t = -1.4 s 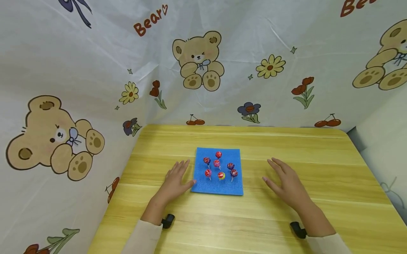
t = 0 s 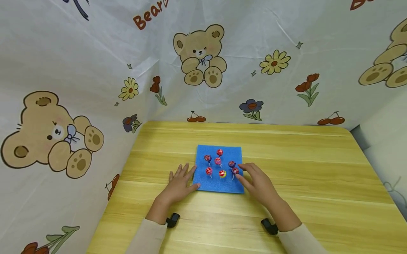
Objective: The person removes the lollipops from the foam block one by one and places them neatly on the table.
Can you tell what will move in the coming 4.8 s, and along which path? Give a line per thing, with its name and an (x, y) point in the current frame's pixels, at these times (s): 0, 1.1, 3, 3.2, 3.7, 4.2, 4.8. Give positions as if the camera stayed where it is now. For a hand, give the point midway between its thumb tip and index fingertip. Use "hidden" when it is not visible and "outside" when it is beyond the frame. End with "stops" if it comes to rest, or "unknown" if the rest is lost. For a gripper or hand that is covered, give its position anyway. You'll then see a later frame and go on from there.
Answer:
purple lollipop: (235, 171) (233, 172) (247, 166) stops
right hand: (240, 172) (235, 173) (249, 165) stops

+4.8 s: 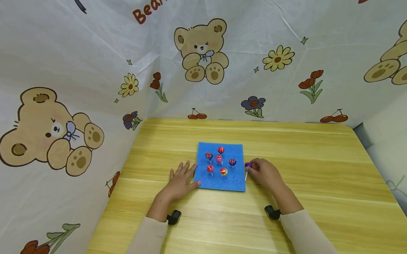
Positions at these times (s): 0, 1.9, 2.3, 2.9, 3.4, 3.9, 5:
yellow lollipop: (224, 171) (224, 171) (224, 171) (224, 171) (223, 172) (222, 172) (231, 166)
right hand: (252, 167) (254, 162) (244, 169) (230, 176) (226, 176) (225, 176) (233, 170)

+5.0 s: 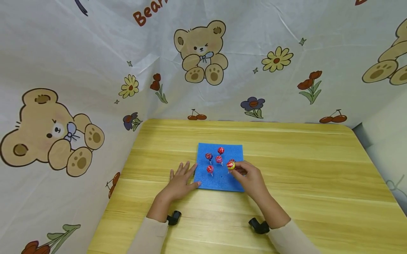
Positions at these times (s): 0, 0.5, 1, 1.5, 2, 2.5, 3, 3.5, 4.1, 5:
yellow lollipop: (231, 166) (240, 165) (252, 163) (259, 162) (259, 165) (258, 169) stops
right hand: (233, 170) (243, 169) (255, 168) (261, 167) (263, 171) (263, 176) (261, 176) (260, 177) (263, 174) (255, 166)

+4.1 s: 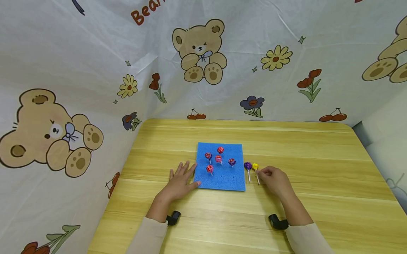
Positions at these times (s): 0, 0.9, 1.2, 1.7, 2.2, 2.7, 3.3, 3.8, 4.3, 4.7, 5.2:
pink lollipop: (210, 169) (210, 169) (210, 169) (210, 169) (210, 169) (210, 169) (209, 170) (210, 169) (214, 165) (220, 161) (230, 160)
right hand: (262, 174) (254, 165) (248, 168) (234, 175) (221, 178) (214, 174) (213, 174) (213, 173) (217, 170) (224, 167) (232, 165)

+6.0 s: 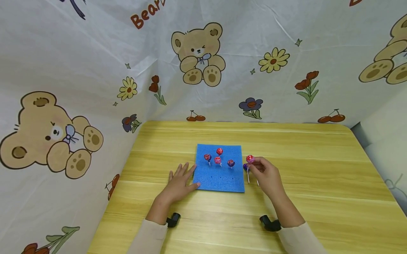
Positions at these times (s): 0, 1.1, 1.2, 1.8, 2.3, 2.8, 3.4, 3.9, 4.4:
pink lollipop: (250, 159) (262, 166) stops
right hand: (252, 165) (268, 173) (268, 174) (267, 177) (266, 178) (268, 173) (263, 163) (253, 165) (242, 166)

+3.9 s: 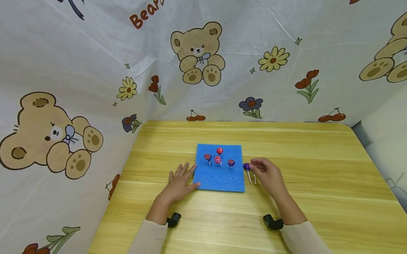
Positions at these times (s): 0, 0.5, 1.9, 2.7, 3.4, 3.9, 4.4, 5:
purple lollipop: (231, 163) (231, 163) (230, 163) (233, 159) (237, 158) (247, 156) (258, 155) (270, 161)
right hand: (253, 165) (242, 166) (234, 166) (235, 163) (239, 161) (249, 160) (262, 160) (274, 167)

